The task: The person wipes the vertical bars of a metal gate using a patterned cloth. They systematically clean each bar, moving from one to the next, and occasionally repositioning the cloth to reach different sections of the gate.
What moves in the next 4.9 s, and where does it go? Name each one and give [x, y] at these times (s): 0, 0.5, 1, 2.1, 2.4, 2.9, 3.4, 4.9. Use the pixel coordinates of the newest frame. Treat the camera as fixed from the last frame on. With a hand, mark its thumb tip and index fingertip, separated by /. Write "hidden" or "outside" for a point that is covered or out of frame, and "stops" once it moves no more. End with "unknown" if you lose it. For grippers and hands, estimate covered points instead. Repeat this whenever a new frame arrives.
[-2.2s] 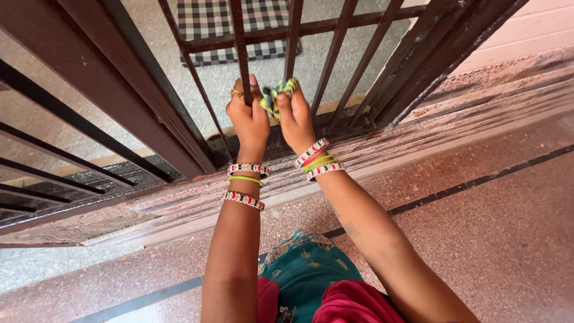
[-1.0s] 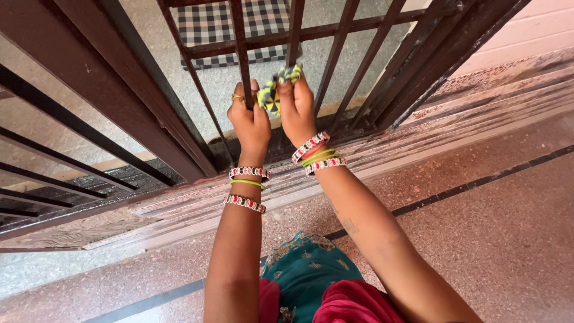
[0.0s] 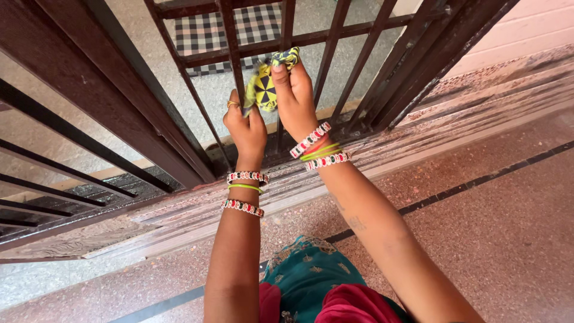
yellow and dark patterned cloth: [267, 84] [277, 123] [281, 130] [273, 146] [281, 128] [264, 89] [275, 128] [259, 141]
left hand: [251, 96]/[253, 99] [248, 89]/[252, 105] [251, 90]/[253, 108] [250, 89]/[253, 106] [250, 90]/[252, 106] [249, 107]/[248, 87] [250, 88]/[252, 103] [235, 86]/[240, 105]
right hand: [278, 69]/[273, 72] [277, 120]/[273, 115] [280, 130]/[278, 120] [277, 141]/[277, 138] [279, 131]/[277, 125] [278, 76]/[273, 79] [278, 125]/[274, 123] [265, 137]/[265, 127]

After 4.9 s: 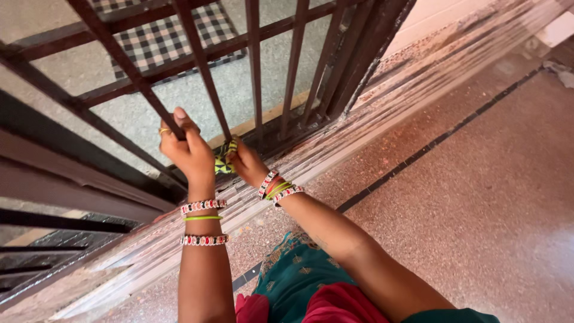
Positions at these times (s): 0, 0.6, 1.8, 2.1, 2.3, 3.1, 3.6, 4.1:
yellow and dark patterned cloth: [224, 157] [204, 113] [204, 108] [213, 125] [222, 144] [200, 104] [213, 143] [213, 126]
left hand: [179, 111]/[191, 128] [189, 126]/[188, 120] [187, 114]/[188, 125] [185, 113]/[188, 131] [183, 112]/[191, 135] [178, 108]/[183, 118] [181, 98]/[187, 121] [177, 98]/[182, 118]
right hand: [230, 152]/[227, 142] [216, 98]/[214, 98] [211, 102]/[211, 92] [219, 119]/[218, 107] [227, 139]/[225, 126] [205, 100]/[204, 80] [222, 135]/[221, 118] [214, 125]/[213, 121]

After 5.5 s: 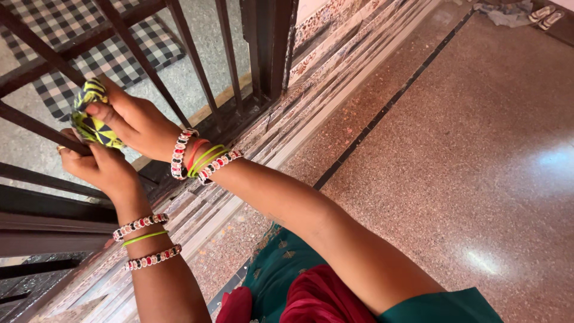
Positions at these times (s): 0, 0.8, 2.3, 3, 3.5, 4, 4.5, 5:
yellow and dark patterned cloth: [91, 118] [151, 168] [149, 164] [125, 149] [147, 172] [95, 130] [118, 161] [153, 181]
left hand: [85, 133]/[86, 136] [65, 131]/[81, 152] [83, 138]/[94, 162] [130, 151]/[94, 151] [105, 148]/[100, 155] [72, 176]/[87, 167] [78, 173]/[98, 167] [89, 190]/[110, 176]
right hand: [94, 112]/[89, 83] [156, 163]/[157, 155] [153, 164]/[153, 153] [127, 150]/[128, 130] [157, 167]/[158, 152] [97, 139]/[99, 114] [126, 151]/[125, 129] [161, 177]/[162, 165]

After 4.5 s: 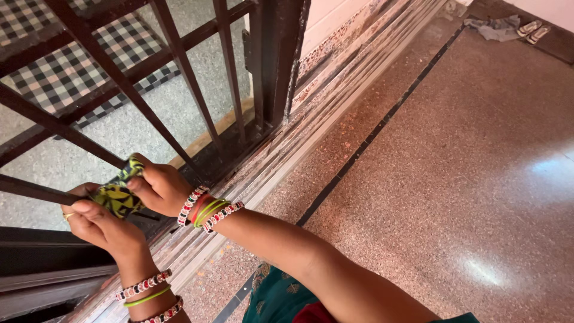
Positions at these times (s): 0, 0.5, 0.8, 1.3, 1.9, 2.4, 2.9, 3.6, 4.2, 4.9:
yellow and dark patterned cloth: [119, 191] [154, 208] [161, 211] [90, 176] [149, 202] [159, 199] [119, 167] [131, 164] [144, 180] [161, 183]
left hand: [80, 207]/[100, 199] [91, 225]/[112, 208] [90, 222]/[109, 210] [93, 214]/[91, 192] [91, 212]/[109, 203] [101, 204]/[111, 198] [110, 188]/[121, 187] [83, 231]/[67, 232] [85, 207]/[22, 219] [106, 186]/[114, 192]
right hand: [127, 181]/[126, 158] [162, 203]/[163, 191] [171, 208]/[171, 191] [103, 170]/[110, 158] [160, 197]/[155, 184] [165, 195]/[161, 185] [123, 152]/[122, 150] [136, 152]/[130, 146] [149, 171]/[147, 168] [163, 183]/[160, 174]

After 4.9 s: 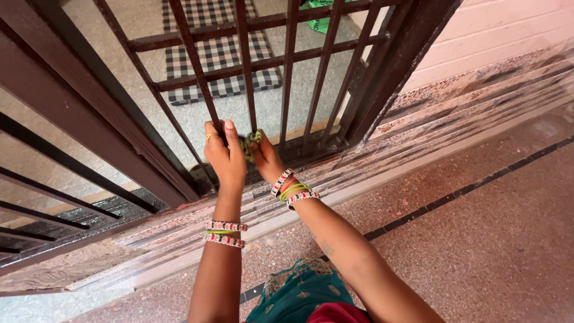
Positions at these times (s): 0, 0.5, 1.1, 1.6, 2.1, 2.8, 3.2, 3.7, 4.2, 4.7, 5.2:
yellow and dark patterned cloth: [249, 144] [252, 166] [237, 118] [255, 167] [277, 194] [251, 206] [260, 161] [268, 146] [266, 108] [266, 122] [269, 157]
left hand: [228, 123]/[227, 131] [224, 126]/[227, 134] [222, 127]/[226, 134] [251, 177]/[220, 153] [265, 196]/[259, 190] [230, 192]/[230, 194] [262, 152]/[257, 153] [266, 148]/[250, 133] [274, 108]/[248, 94] [269, 117]/[263, 121] [271, 153]/[260, 151]
right hand: [251, 144]/[251, 136] [253, 161]/[255, 154] [243, 109]/[240, 107] [266, 164]/[263, 154] [283, 193]/[273, 174] [301, 165]/[300, 162] [311, 94]/[316, 89] [316, 80]/[317, 102] stops

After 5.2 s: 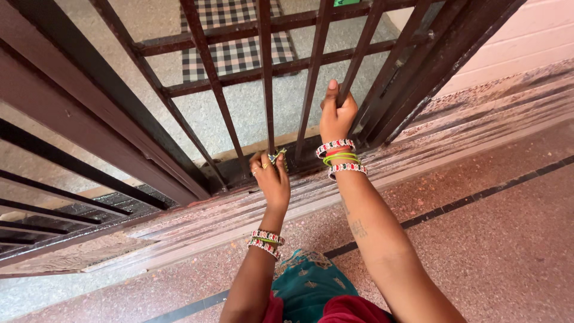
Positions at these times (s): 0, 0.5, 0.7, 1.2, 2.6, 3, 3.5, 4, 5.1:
yellow and dark patterned cloth: [277, 159] [284, 97] [280, 100] [279, 134] [272, 131] [272, 155] [268, 89] [270, 132] [273, 98]
left hand: [279, 155]/[268, 152] [279, 86]/[274, 82] [279, 91]/[272, 86] [280, 130]/[273, 128] [278, 127]/[267, 124] [277, 155]/[270, 155] [276, 86]/[263, 83] [277, 129]/[265, 123] [278, 87]/[270, 92]

